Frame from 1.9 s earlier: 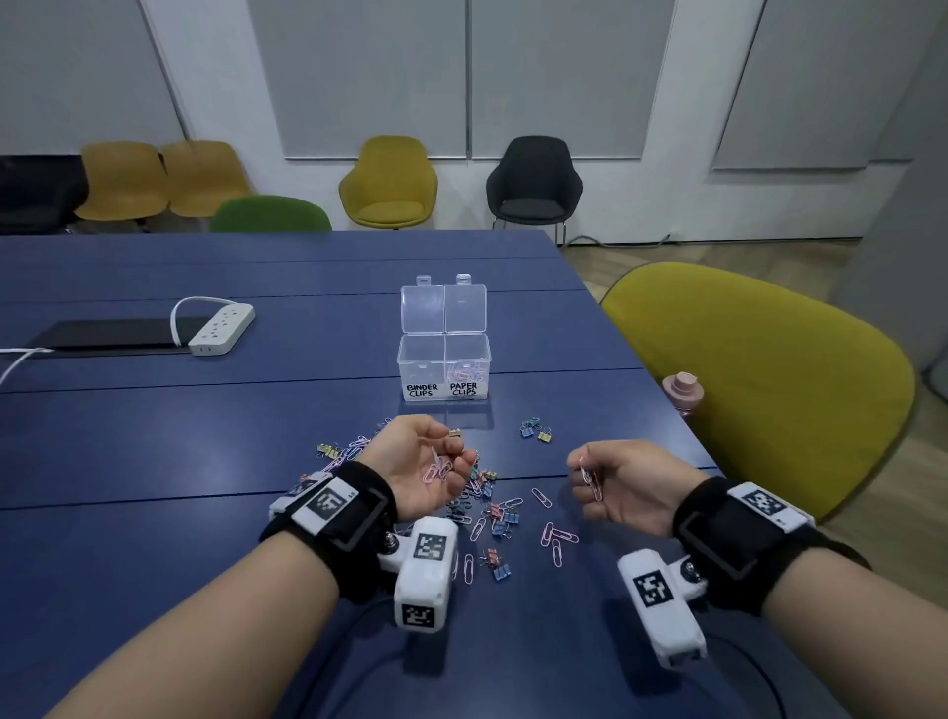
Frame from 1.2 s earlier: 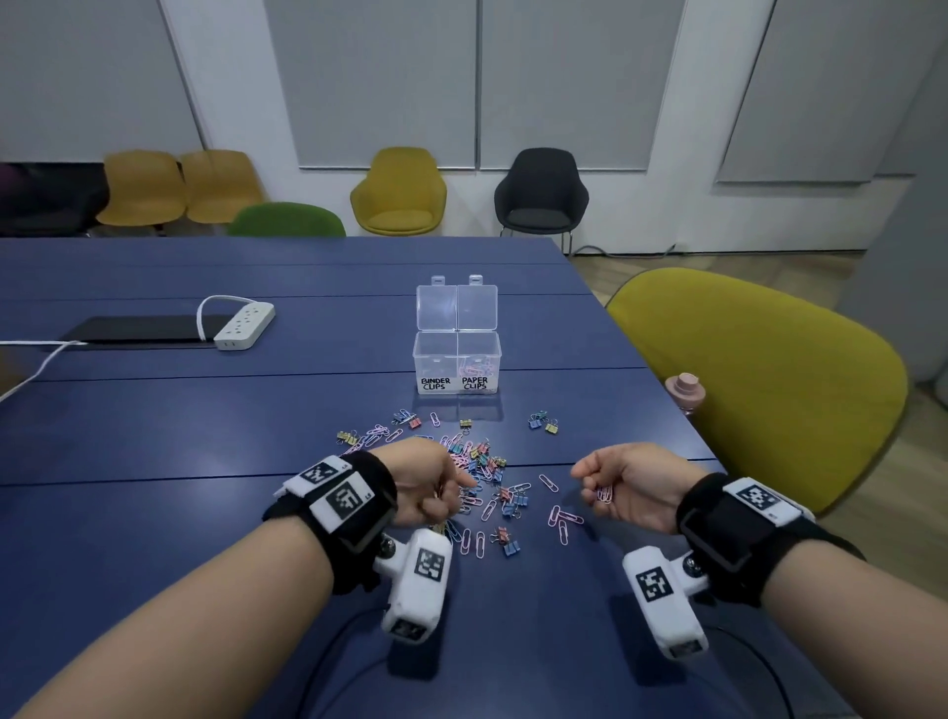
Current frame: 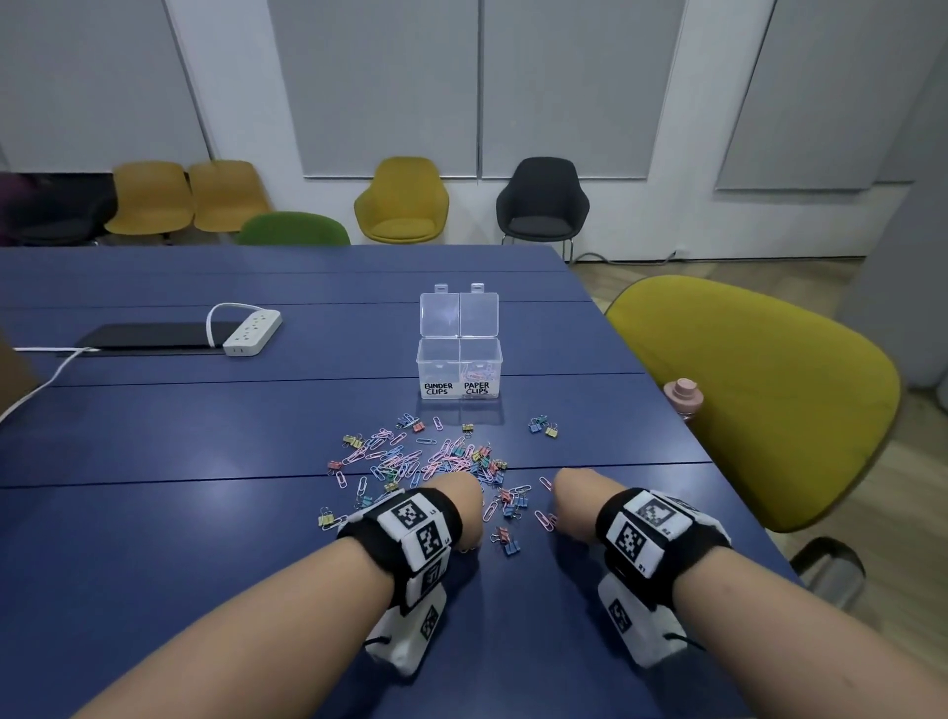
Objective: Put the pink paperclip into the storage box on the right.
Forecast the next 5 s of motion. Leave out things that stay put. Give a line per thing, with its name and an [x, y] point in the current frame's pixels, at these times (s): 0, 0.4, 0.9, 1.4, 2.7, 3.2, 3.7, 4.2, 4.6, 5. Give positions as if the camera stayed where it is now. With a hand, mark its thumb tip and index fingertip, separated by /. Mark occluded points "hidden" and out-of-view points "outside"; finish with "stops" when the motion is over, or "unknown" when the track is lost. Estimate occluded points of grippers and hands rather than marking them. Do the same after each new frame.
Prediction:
bunch of pink paperclips: hidden hidden [397, 462] hidden [399, 434] [437, 391] hidden hidden hidden hidden
bunch of pink paperclips: hidden hidden [564, 469] hidden [506, 432] [502, 376] [499, 333] hidden hidden hidden
left hand: [467, 528]/[454, 524] [467, 516]/[451, 523] [416, 437]/[418, 438] [416, 491]/[413, 481] [419, 416]/[415, 411] [454, 387]/[455, 389] [457, 289]/[482, 317] [422, 401]/[418, 404] [411, 462]/[410, 447] [405, 451]/[412, 456]
right hand: [571, 508]/[579, 514] [570, 514]/[578, 516] [559, 453]/[576, 454] [467, 486]/[471, 483] [497, 420]/[504, 420] [523, 423]/[526, 405] [493, 329]/[494, 318] [484, 361]/[472, 364] [462, 460]/[441, 455] [461, 461]/[450, 460]

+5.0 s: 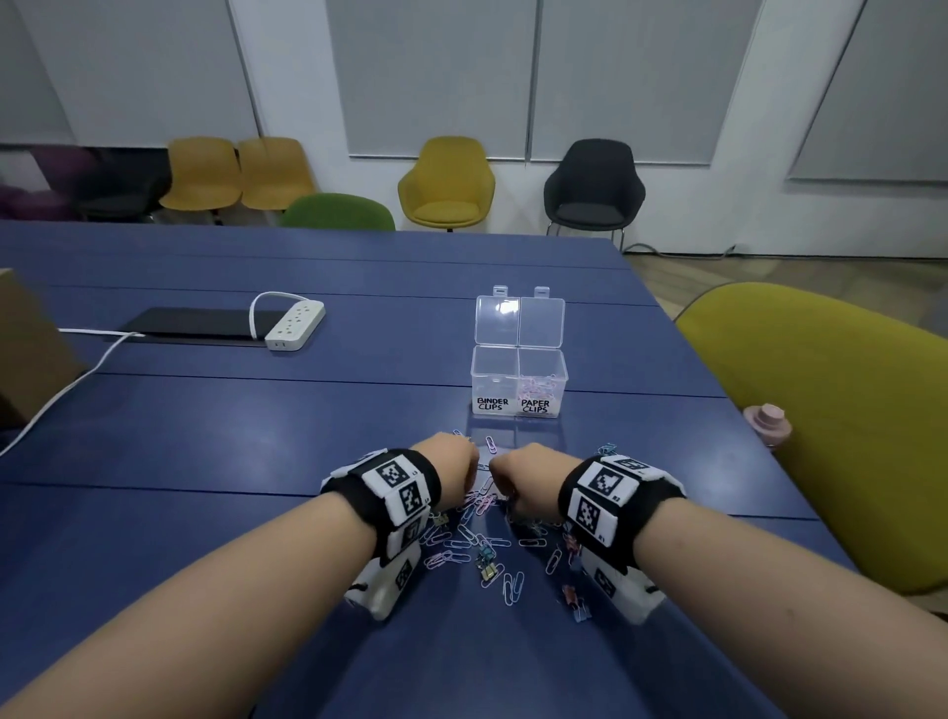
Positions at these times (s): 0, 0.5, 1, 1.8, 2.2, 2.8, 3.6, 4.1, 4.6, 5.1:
bunch of pink paperclips: hidden hidden [404, 456] [376, 473] [361, 481] hidden hidden [378, 480] hidden hidden
left hand: [456, 478]/[463, 483] [444, 470]/[446, 457] [402, 446]/[408, 436] [391, 511]/[372, 503] [383, 466]/[381, 468] [402, 535]/[379, 527] [406, 512]/[385, 509] [396, 460]/[402, 462] [412, 517]/[429, 489] [423, 524]/[417, 508]
right hand: [519, 497]/[507, 494] [526, 500]/[520, 508] [523, 445]/[512, 439] [503, 492]/[492, 490] [511, 450]/[500, 445] [470, 500]/[467, 499] [490, 525]/[499, 524] [481, 468]/[488, 458] [454, 499]/[447, 480] [458, 497]/[466, 493]

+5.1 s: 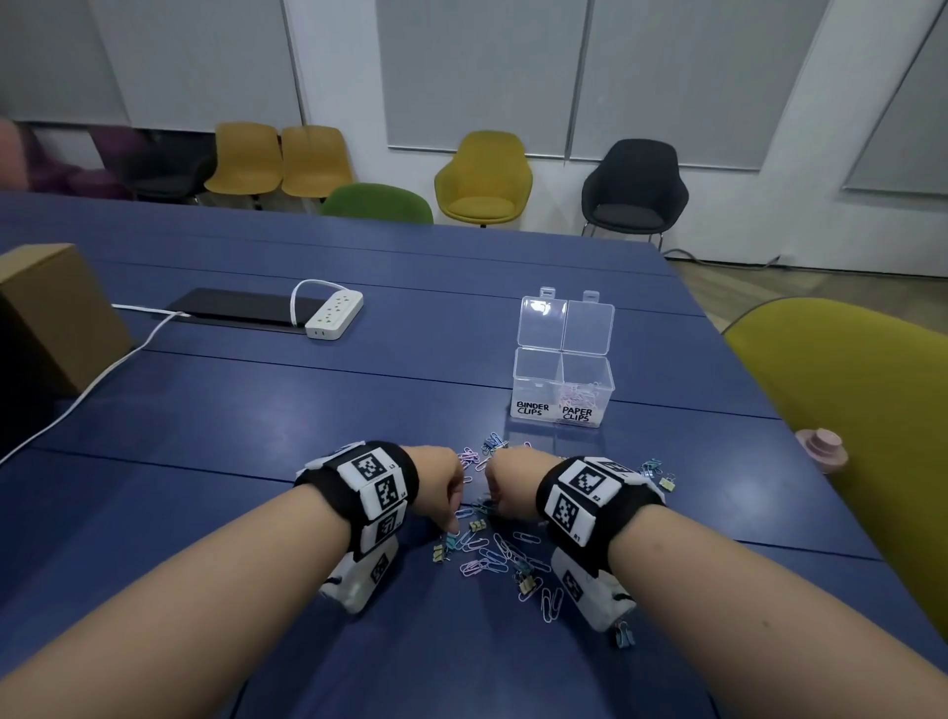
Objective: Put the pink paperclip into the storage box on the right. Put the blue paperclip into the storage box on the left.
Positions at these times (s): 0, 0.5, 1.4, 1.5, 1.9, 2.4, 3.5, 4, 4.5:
bunch of pink paperclips: hidden hidden [548, 408] [566, 369] hidden hidden hidden hidden hidden
left hand: [458, 527]/[453, 511] [472, 484]/[457, 489] [561, 403]/[569, 404] [571, 351]/[582, 356] [568, 319]/[586, 324] [565, 467]/[573, 467] [590, 485]/[597, 473] [570, 493]/[577, 483] [599, 505]/[588, 499]
right hand: [495, 502]/[504, 499] [549, 477]/[558, 473] [630, 458]/[624, 458] [648, 436]/[634, 434] [606, 336]/[591, 329] [654, 433]/[650, 429] [616, 535]/[615, 513] [651, 482]/[639, 477] [624, 525]/[620, 519]

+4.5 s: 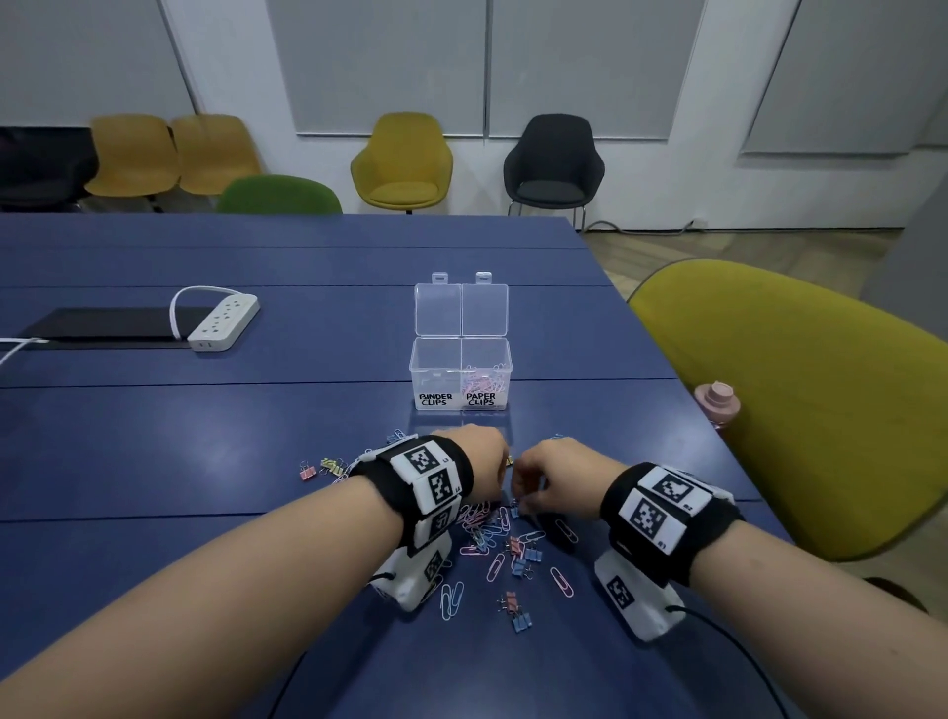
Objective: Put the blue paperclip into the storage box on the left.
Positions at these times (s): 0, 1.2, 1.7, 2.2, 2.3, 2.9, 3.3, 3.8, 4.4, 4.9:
left hand: [501, 489]/[493, 484] [506, 528]/[522, 516] [493, 513]/[506, 512] [473, 465]/[478, 461] [464, 464]/[468, 453] [479, 538]/[469, 529] [471, 528]/[469, 538] [517, 510]/[498, 515] [506, 500]/[503, 501] [512, 514]/[501, 513]
right hand: [524, 506]/[520, 501] [557, 586]/[561, 528] [566, 546]/[565, 542] [565, 559]/[572, 554] [563, 567]/[566, 554] [557, 540]/[557, 541] [536, 508]/[555, 514] [552, 554]/[553, 554] [512, 493]/[526, 504] [515, 508]/[518, 505]

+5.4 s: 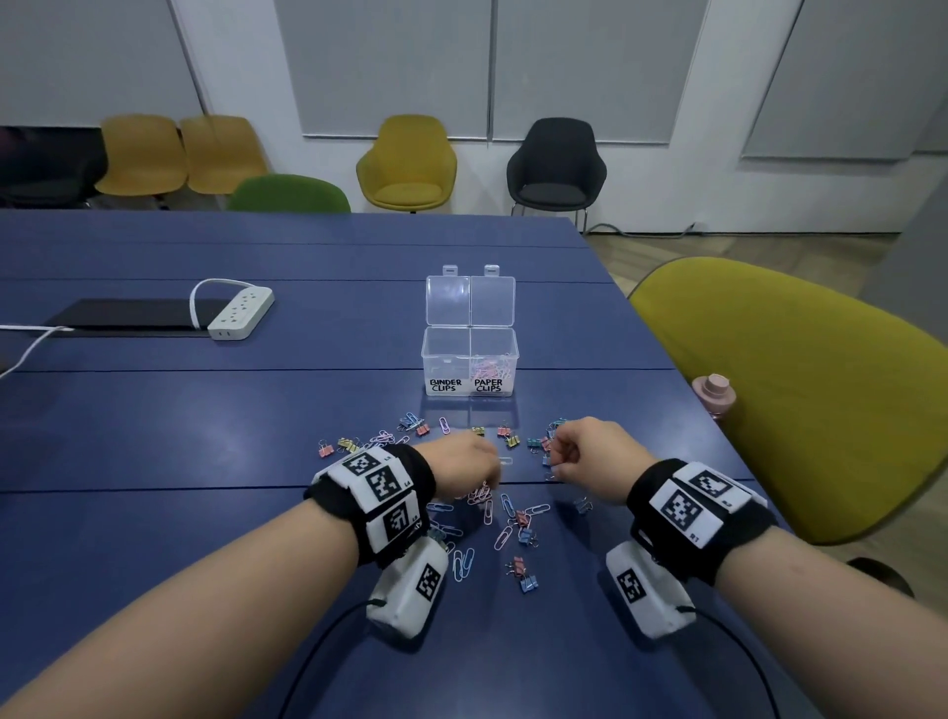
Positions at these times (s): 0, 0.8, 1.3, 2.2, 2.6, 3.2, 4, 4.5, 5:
left hand: [496, 472]/[491, 486] [507, 526]/[490, 519] [507, 537]/[486, 522] [473, 566]/[466, 558] [471, 558]/[479, 535] [472, 556]/[464, 528] [407, 450]/[414, 448] [462, 498]/[451, 487] [444, 498]/[436, 503]
right hand: [557, 467]/[560, 468] [520, 514]/[513, 499] [550, 488]/[548, 476] [546, 494]/[534, 496] [503, 496]/[512, 489] [500, 510]/[507, 503] [528, 470]/[527, 480] [485, 490]/[475, 489] [504, 510]/[510, 509]

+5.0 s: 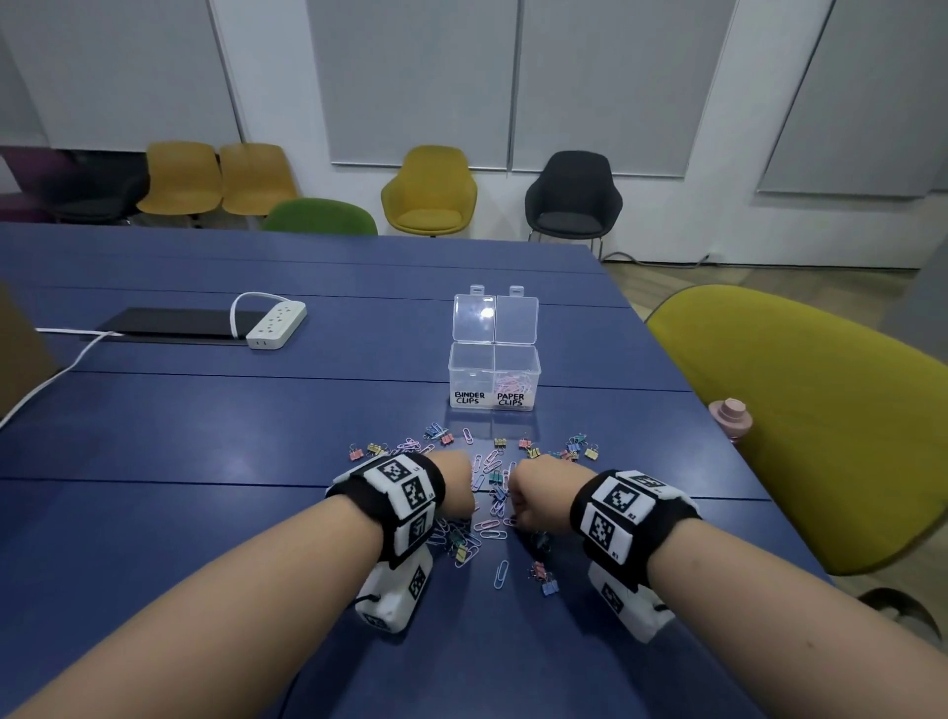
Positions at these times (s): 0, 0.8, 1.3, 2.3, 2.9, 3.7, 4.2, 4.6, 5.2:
bunch of pink and blue paperclips: hidden [444, 488] hidden hidden hidden hidden hidden [423, 465] hidden
pink paperclip: hidden hidden [551, 463] [624, 482] hidden hidden hidden [582, 493] hidden
left hand: [467, 503]/[460, 508] [472, 479]/[474, 473] [482, 462]/[464, 475] [538, 464]/[525, 457] [509, 504]/[490, 485] [503, 513]/[482, 504] [497, 498]/[480, 507] [446, 443]/[450, 445] [448, 517]/[459, 504]
right hand: [525, 517]/[530, 516] [533, 517]/[533, 517] [547, 468]/[564, 472] [602, 461]/[597, 462] [527, 484]/[519, 477] [547, 495]/[548, 495] [546, 494]/[551, 500] [567, 480]/[566, 469] [531, 504]/[541, 504]

